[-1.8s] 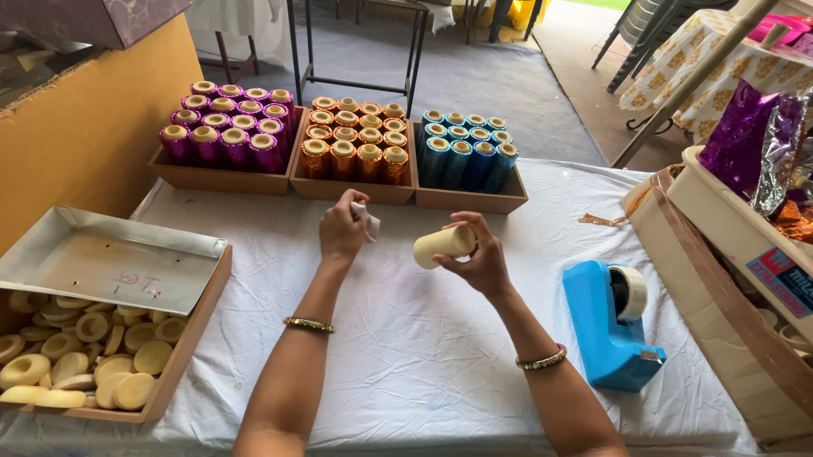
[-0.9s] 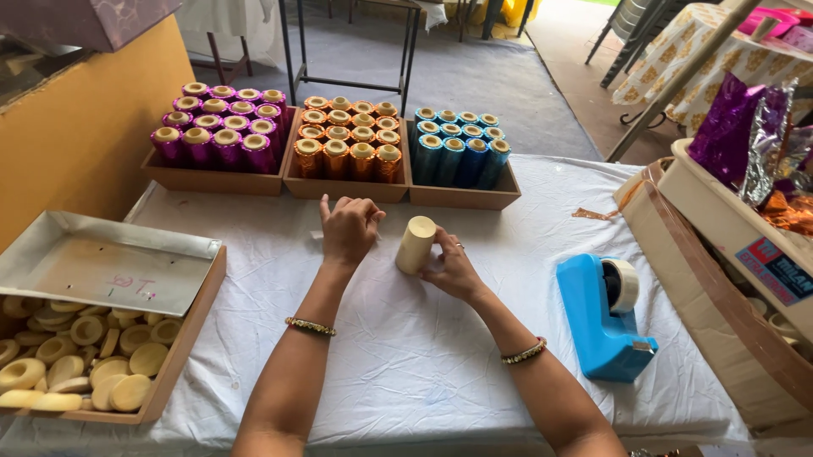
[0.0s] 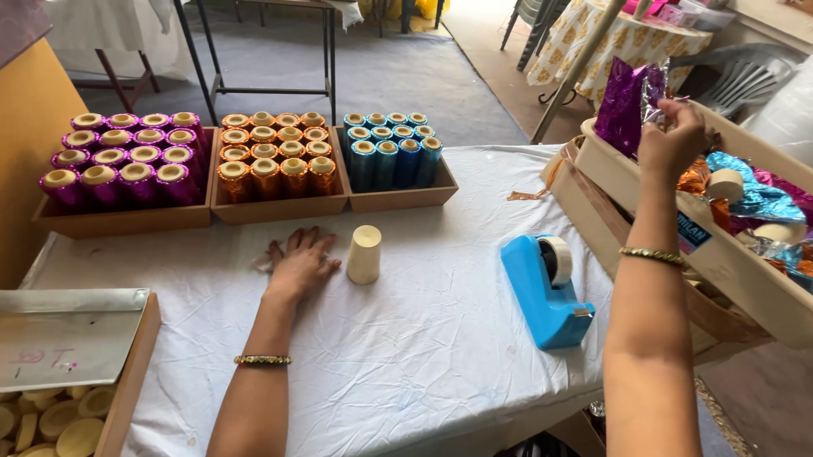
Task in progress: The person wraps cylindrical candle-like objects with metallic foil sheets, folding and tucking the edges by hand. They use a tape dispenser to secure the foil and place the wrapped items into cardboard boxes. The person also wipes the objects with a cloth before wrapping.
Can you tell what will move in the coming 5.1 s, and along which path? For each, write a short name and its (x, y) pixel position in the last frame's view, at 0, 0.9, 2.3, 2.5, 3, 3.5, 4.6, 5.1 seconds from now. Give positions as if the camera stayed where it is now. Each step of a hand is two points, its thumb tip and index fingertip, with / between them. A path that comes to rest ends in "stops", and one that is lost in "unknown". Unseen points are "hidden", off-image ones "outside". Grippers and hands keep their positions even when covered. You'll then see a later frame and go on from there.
orange foil sheet with silver back: (653, 96) (625, 53) (568, 207) (553, 207) (550, 209) (494, 162) (327, 344) (329, 359)
magenta foil sheet: (622, 104) (574, 62) (483, 280) (476, 284) (460, 296) (450, 283) (335, 422) (335, 422)
crumpled orange foil sheet: hidden (664, 33) (596, 186) (582, 184) (580, 172) (639, 150) (659, 168) (659, 168)
left hand: (338, 264)/(333, 235) (306, 253)/(314, 235) (527, 214)/(544, 211) (525, 218)/(537, 220) (505, 222)/(526, 222) (457, 217)/(472, 201) (315, 349)/(280, 306) (283, 297)/(249, 261)
right hand: (656, 126)/(662, 107) (625, 103)/(637, 83) (614, 168)/(596, 156) (603, 165)/(597, 165) (603, 153)/(602, 148) (665, 149)/(665, 113) (371, 281)/(361, 253) (391, 272)/(389, 240)

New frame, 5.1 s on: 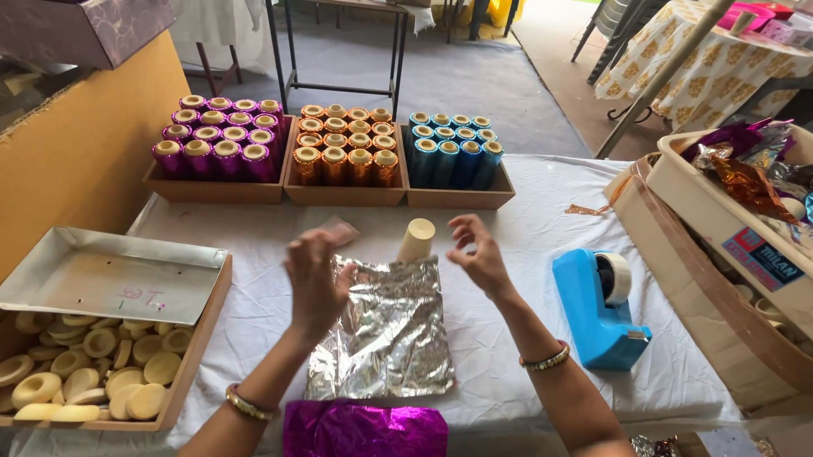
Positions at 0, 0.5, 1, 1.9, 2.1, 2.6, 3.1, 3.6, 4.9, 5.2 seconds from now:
cream cylindrical candle: (415, 241) (445, 193) (418, 283) (419, 282) (419, 279) (412, 272) (406, 273) hidden hidden hidden
orange foil sheet with silver back: (384, 328) (385, 308) (393, 264) (389, 257) (386, 249) (388, 250) (385, 257) (395, 257) (383, 257) (386, 257)
left hand: (348, 266)/(327, 227) (414, 320)/(411, 277) (385, 234)/(395, 222) (395, 308)/(401, 292) (394, 288)/(395, 282) (367, 301)/(390, 250) (352, 289)/(349, 261) (400, 272)/(401, 259) (411, 281)/(420, 255) (403, 281)/(417, 259)
right hand: (447, 258)/(449, 228) (445, 215)/(465, 186) (434, 302)/(420, 267) (430, 299)/(420, 266) (429, 297)/(420, 265) (428, 289)/(419, 264) (431, 286)/(423, 264) (429, 280)/(428, 244) (430, 282)/(429, 246) (444, 262)/(430, 234)

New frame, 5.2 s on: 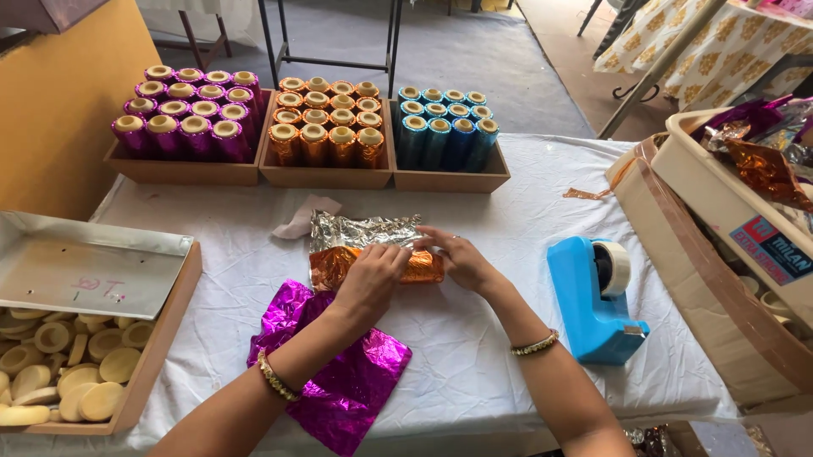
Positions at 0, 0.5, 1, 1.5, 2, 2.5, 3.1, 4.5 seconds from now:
orange foil sheet with silver back: (371, 249) (372, 251) (375, 252) (384, 256) (389, 254) (384, 249) stops
left hand: (388, 275)/(403, 253) (382, 278)/(394, 253) (400, 281)/(395, 251) (404, 271)/(391, 251) (400, 252)/(390, 238) (399, 240)/(392, 231) (400, 233)/(398, 214) (397, 228)/(401, 223)
right hand: (433, 254)/(419, 225) (441, 254)/(424, 226) (444, 255)/(425, 223) (451, 256)/(424, 224) (445, 251)/(428, 229) (409, 273)/(404, 243) (413, 261)/(405, 238) (412, 258)/(407, 230)

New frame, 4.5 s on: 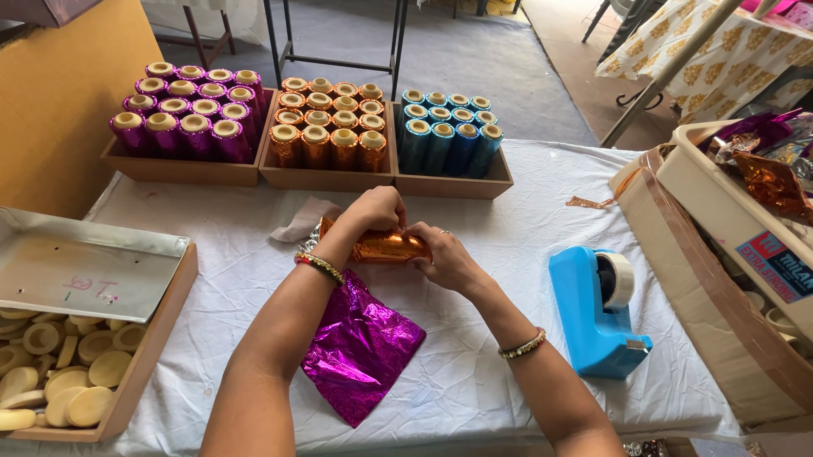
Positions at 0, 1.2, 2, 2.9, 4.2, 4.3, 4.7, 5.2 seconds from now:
orange foil sheet with silver back: (384, 246) (394, 251) (378, 249) (393, 235) (390, 249) (390, 249) (402, 232) (396, 239)
left hand: (397, 231)/(401, 227) (395, 254)/(399, 240) (357, 254)/(362, 232) (388, 247)/(374, 223) (372, 254)/(370, 247) (372, 248)/(369, 244) (379, 252)/(397, 222) (374, 252)/(382, 222)
right hand: (411, 262)/(407, 234) (411, 262)/(416, 227) (409, 262)/(397, 223) (403, 257)/(406, 224) (392, 270)/(392, 233) (392, 271)/(393, 232) (406, 257)/(410, 221) (406, 260)/(404, 227)

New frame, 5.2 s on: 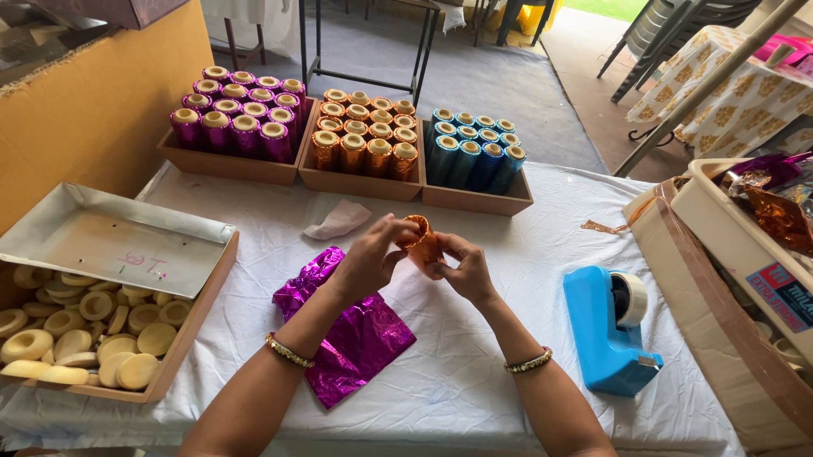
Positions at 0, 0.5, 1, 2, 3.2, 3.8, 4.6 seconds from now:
orange foil sheet with silver back: (423, 245) (417, 254) (422, 260) (426, 256) (417, 266) (417, 262) (408, 266)
left hand: (404, 254)/(413, 227) (423, 266)/(421, 234) (422, 271)/(420, 234) (426, 267)/(427, 238) (427, 262)/(428, 237) (421, 257)/(422, 232) (409, 247)/(414, 240)
right hand: (430, 266)/(430, 234) (427, 268)/(430, 234) (422, 277)/(431, 227) (418, 272)/(437, 216) (424, 247)/(422, 238) (433, 248)/(421, 237) (422, 268)/(415, 250)

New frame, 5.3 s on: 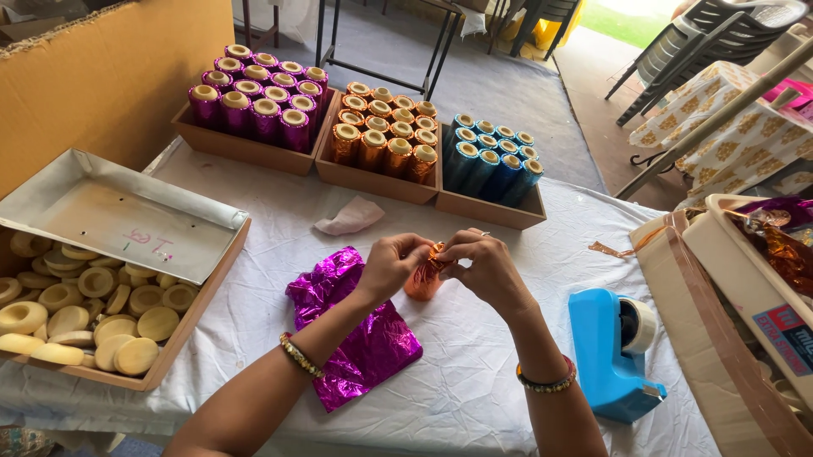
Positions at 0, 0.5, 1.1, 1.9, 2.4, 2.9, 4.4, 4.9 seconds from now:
orange foil sheet with silver back: (424, 273) (431, 273) (432, 275) (434, 273) (431, 273) (438, 269) stops
left hand: (428, 249)/(434, 248) (440, 264)/(437, 247) (443, 264)/(439, 251) (441, 260)/(439, 251) (437, 260)/(437, 251) (438, 261)/(439, 250) (439, 259)/(440, 249) (443, 255)/(443, 246)
right hand: (438, 275)/(435, 258) (444, 259)/(436, 253) (444, 246)/(442, 232) (449, 261)/(451, 248) (446, 248)/(444, 246) (649, 352)/(653, 343) (647, 403)/(673, 400) (627, 394)/(648, 378)

